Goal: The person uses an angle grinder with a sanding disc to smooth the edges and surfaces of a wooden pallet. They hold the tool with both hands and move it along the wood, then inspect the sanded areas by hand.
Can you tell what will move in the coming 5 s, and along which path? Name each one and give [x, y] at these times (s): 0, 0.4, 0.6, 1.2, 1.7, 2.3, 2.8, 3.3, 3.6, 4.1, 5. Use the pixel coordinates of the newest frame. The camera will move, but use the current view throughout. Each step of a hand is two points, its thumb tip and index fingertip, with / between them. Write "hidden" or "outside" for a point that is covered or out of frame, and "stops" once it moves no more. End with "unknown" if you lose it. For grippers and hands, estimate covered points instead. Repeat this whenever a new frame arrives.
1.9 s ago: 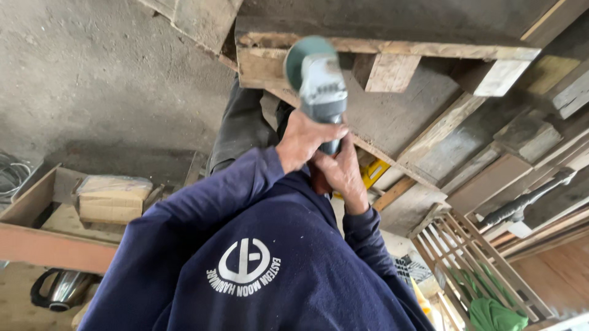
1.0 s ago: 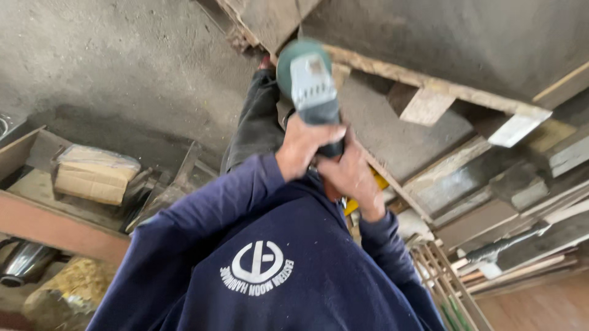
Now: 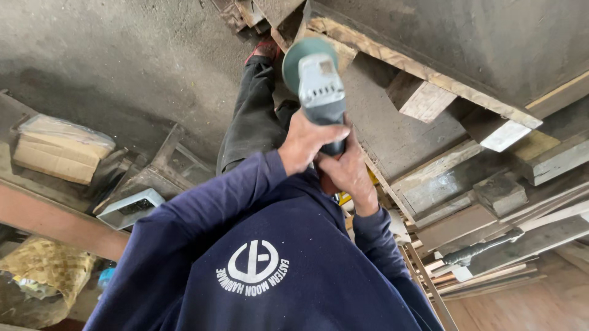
angle grinder with green sanding disc: [324, 107] [335, 106] [336, 115] [338, 113] [337, 113] [341, 104] [328, 104] [339, 114] [344, 128] [342, 117] [338, 124]
left hand: [343, 132]/[340, 114] [354, 134]/[351, 117] [356, 140]/[354, 121] [359, 138]/[357, 120] [356, 138]/[353, 123] [364, 127]/[358, 111] [351, 127]/[346, 109] [359, 139]/[357, 123] [363, 150]/[360, 131] [363, 143]/[360, 126] [360, 149]/[358, 130]
right hand: [317, 156]/[345, 114] [325, 154]/[354, 115] [325, 160]/[355, 119] [327, 159]/[357, 116] [324, 158]/[352, 115] [328, 151]/[353, 105] [316, 150]/[333, 110] [329, 161]/[358, 116] [329, 171]/[360, 127] [331, 165]/[360, 128] [328, 169]/[353, 133]

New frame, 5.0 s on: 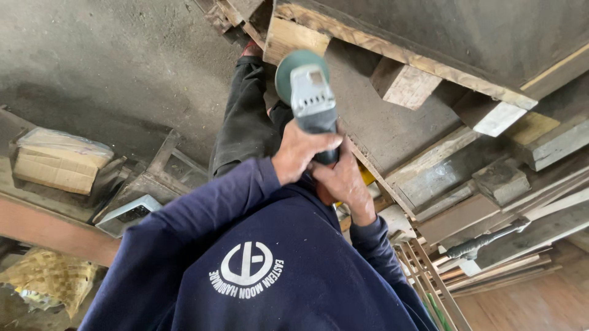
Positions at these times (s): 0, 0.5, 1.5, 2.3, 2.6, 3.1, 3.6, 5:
angle grinder with green sanding disc: [316, 117] [324, 116] [314, 112] [301, 102] [298, 104] [298, 117] [307, 119] [308, 123]
left hand: [338, 141]/[335, 122] [340, 140]/[341, 119] [330, 135]/[330, 112] [318, 126]/[321, 104] [313, 128]/[318, 108] [316, 138]/[316, 116] [322, 142]/[323, 123] [330, 143]/[328, 126]
right hand: [310, 165]/[335, 127] [316, 162]/[347, 117] [312, 158]/[339, 111] [298, 153]/[326, 101] [298, 155]/[324, 106] [297, 163]/[321, 112] [303, 164]/[329, 116] [305, 168]/[330, 117]

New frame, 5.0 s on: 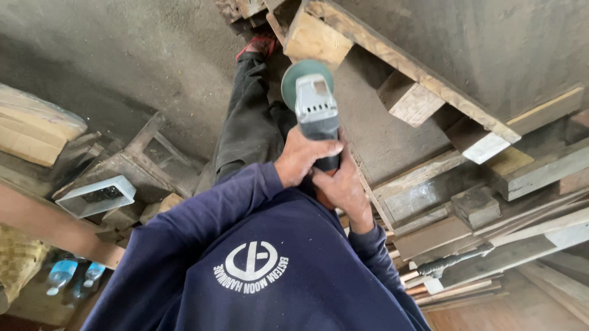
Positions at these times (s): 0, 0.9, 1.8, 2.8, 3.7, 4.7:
angle grinder with green sanding disc: [318, 124] [331, 132] [325, 127] [318, 126] [341, 103] [324, 98]
left hand: [339, 147]/[338, 130] [352, 157]/[350, 136] [346, 151]/[343, 132] [339, 147]/[337, 129] [359, 131]/[359, 115] [346, 124]/[344, 103]
right hand: [308, 168]/[340, 122] [319, 174]/[350, 132] [319, 174]/[345, 131] [311, 171]/[339, 126] [332, 154]/[359, 114] [314, 148]/[343, 105]

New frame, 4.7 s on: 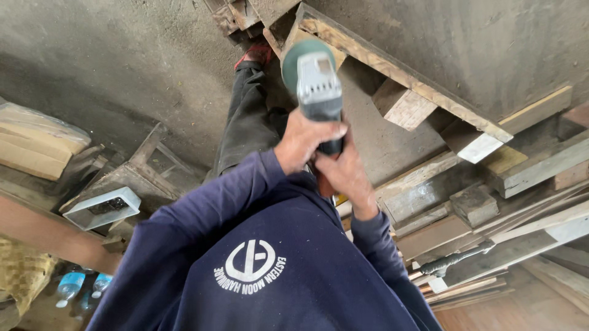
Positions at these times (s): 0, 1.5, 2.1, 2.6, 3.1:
angle grinder with green sanding disc: [320, 105] [300, 125] [321, 132] [344, 141] [394, 201]
left hand: [342, 130]/[339, 109] [318, 144]/[315, 123] [339, 153]/[337, 134] [359, 163]/[358, 145] [395, 227]/[399, 202]
right hand: [312, 153]/[339, 110] [299, 169]/[323, 122] [320, 173]/[343, 129] [335, 180]/[364, 141] [367, 213]/[389, 199]

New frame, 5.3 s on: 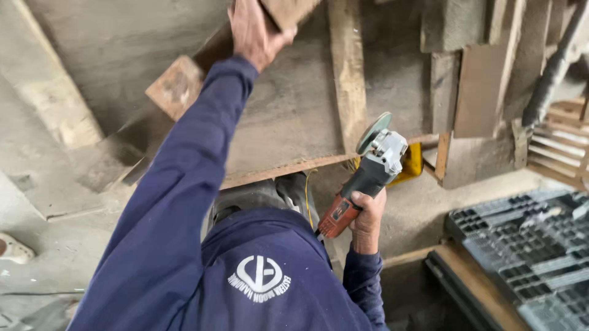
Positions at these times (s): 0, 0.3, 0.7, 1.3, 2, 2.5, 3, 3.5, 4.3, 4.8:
angle grinder with green sanding disc: [368, 177] [389, 191] [390, 192] [324, 177] [352, 212] [351, 241] [327, 240] [321, 237] [327, 232] [323, 226]
wooden pallet plank with three blocks: hidden [207, 134] [222, 160] [127, 161] [225, 81] [245, 108] [255, 118] stops
right hand: [358, 192]/[358, 173] [379, 206]/[378, 186] [380, 208]/[374, 193] [314, 195]/[319, 171] [333, 224]/[337, 204] [343, 249]/[339, 236] [323, 253]/[318, 235] [317, 248]/[313, 230] [324, 244]/[318, 228] [321, 233]/[316, 220]

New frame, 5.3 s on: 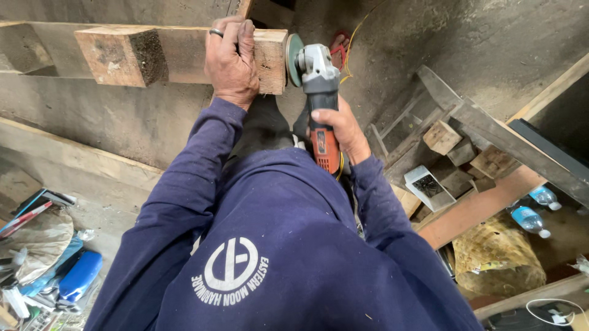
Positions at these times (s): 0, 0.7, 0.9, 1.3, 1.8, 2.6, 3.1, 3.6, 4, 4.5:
angle grinder with green sanding disc: [321, 97] [321, 112] [320, 108] [323, 98] [320, 124] [321, 116] [321, 124] [323, 98] [325, 107] [325, 102]
right hand: [318, 112]/[315, 97] [316, 128]/[312, 108] [314, 124]/[313, 103] [317, 116]/[315, 96] [313, 139]/[310, 115] [315, 133]/[312, 111] [315, 139]/[311, 113] [316, 115]/[315, 97] [319, 119]/[316, 102] [322, 113]/[316, 98]

